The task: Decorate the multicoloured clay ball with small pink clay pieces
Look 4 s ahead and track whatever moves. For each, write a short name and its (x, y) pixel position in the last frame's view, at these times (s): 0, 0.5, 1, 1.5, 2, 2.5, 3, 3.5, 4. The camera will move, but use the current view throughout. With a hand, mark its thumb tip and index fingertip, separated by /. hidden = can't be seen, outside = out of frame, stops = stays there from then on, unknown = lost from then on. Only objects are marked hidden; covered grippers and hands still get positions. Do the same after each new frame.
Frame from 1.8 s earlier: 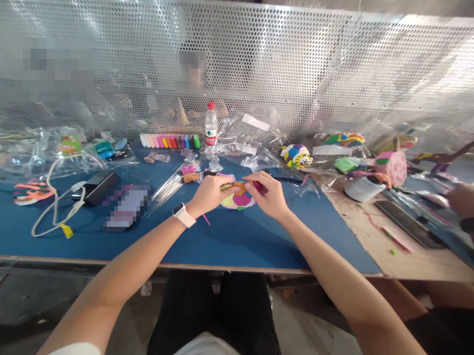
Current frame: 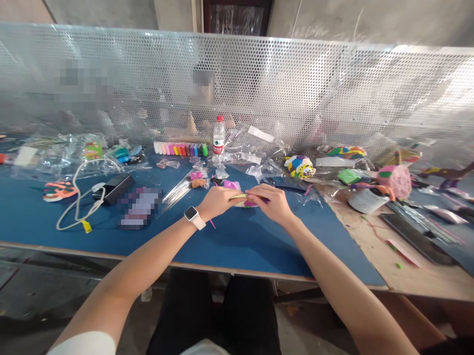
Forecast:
left hand: (245, 199)/(242, 197) (242, 198)/(237, 197) (242, 200)/(241, 195) (244, 200)/(237, 198) (244, 200)/(236, 197) (246, 201)/(234, 199) (247, 202)/(243, 195) (243, 188)/(237, 189) (245, 191)/(238, 191)
right hand: (250, 194)/(244, 195) (249, 198)/(246, 191) (247, 200)/(244, 191) (247, 200)/(245, 193) (247, 197)/(244, 191) (248, 193)/(242, 192) (246, 196)/(244, 192) (249, 190)/(252, 181) (244, 197)/(247, 191)

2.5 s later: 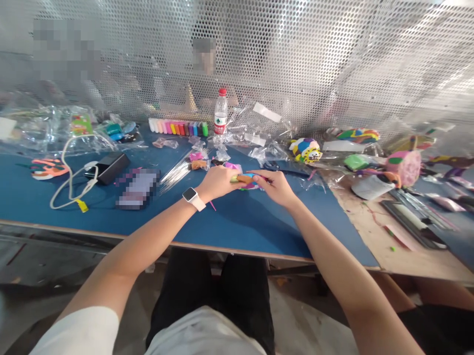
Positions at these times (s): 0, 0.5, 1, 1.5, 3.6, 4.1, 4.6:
left hand: (249, 184)/(236, 182) (250, 185)/(246, 178) (247, 170)/(240, 171) (249, 174)/(241, 174) (240, 157)/(249, 168) (249, 162)/(243, 175) (248, 163)/(243, 175)
right hand: (253, 176)/(245, 175) (250, 179)/(247, 174) (253, 172)/(257, 164) (249, 179)/(251, 174) (248, 177)/(250, 177) (256, 169)/(257, 169) (262, 167)/(262, 161)

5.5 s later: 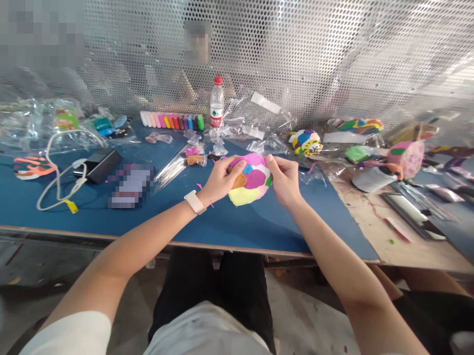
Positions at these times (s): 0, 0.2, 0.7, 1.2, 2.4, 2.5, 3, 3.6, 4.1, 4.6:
left hand: (248, 161)/(245, 172) (249, 162)/(246, 171) (248, 161)/(247, 170) (242, 154)/(241, 159) (251, 168)/(251, 168) (251, 169)/(251, 168) (243, 158)/(242, 160) (249, 166)/(245, 169) (250, 171)/(249, 168) (250, 171)/(249, 168)
right hand: (266, 155)/(267, 175) (266, 155)/(273, 176) (260, 159)/(258, 169) (255, 166)/(254, 162) (252, 170)/(249, 164) (252, 171)/(249, 163) (250, 172)/(250, 167) (246, 175)/(246, 169) (246, 177)/(246, 168) (252, 172)/(246, 163)

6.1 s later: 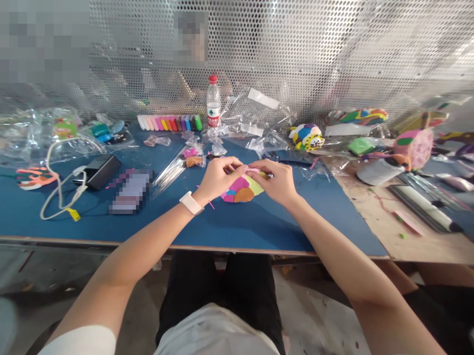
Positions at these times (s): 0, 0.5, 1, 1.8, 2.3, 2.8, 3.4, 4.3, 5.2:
flattened multicoloured clay ball: (242, 185) (243, 186) (244, 185) (245, 186) (243, 169) (245, 163) (249, 167) (242, 193) (242, 194)
left hand: (253, 168)/(246, 172) (253, 169)/(248, 174) (249, 168)/(233, 181) (250, 177)/(240, 181) (238, 158)/(220, 169) (238, 164)/(216, 170) (242, 172)/(238, 167) (228, 200)/(245, 181) (260, 170)/(266, 155)
right hand: (247, 172)/(249, 169) (249, 171)/(248, 170) (251, 171)/(246, 170) (249, 171)/(248, 176) (253, 167)/(256, 160) (261, 161)/(259, 161) (257, 172)/(252, 166) (256, 187)/(251, 178) (269, 158)/(260, 148)

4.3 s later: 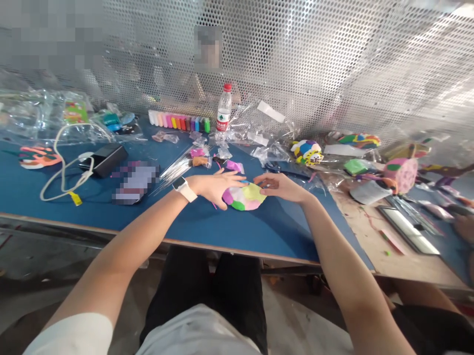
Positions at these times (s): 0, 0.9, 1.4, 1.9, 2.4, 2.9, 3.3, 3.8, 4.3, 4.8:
left hand: (230, 202)/(249, 185) (264, 177)/(271, 163) (269, 192)/(264, 174) (269, 188)/(265, 168) (272, 187)/(274, 169) (262, 158)/(245, 171) (250, 145)/(233, 158) (239, 130)/(223, 146) (254, 153)/(238, 169) (262, 167)/(244, 183)
right hand: (259, 192)/(254, 183) (274, 166)/(266, 156) (294, 161)/(285, 147) (292, 163)/(284, 148) (292, 163)/(285, 148) (285, 160)/(284, 174) (260, 166)/(267, 186) (247, 162)/(257, 177) (272, 152)/(277, 172) (271, 147)/(272, 167)

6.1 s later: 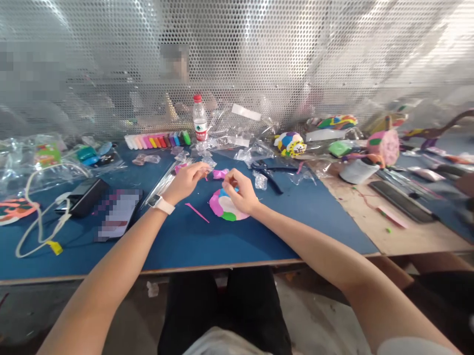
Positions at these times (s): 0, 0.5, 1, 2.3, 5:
orange-brown clay in plastic wrapper: (203, 173) (216, 182) (217, 183) (210, 178) (196, 164)
left hand: (206, 170)/(211, 171) (220, 189)/(222, 172) (219, 188)/(222, 170) (222, 183)/(216, 177) unknown
right hand: (222, 183)/(226, 185) (222, 185)/(220, 179) (220, 185)/(222, 184) (225, 189)/(221, 183) (219, 191)/(214, 193)

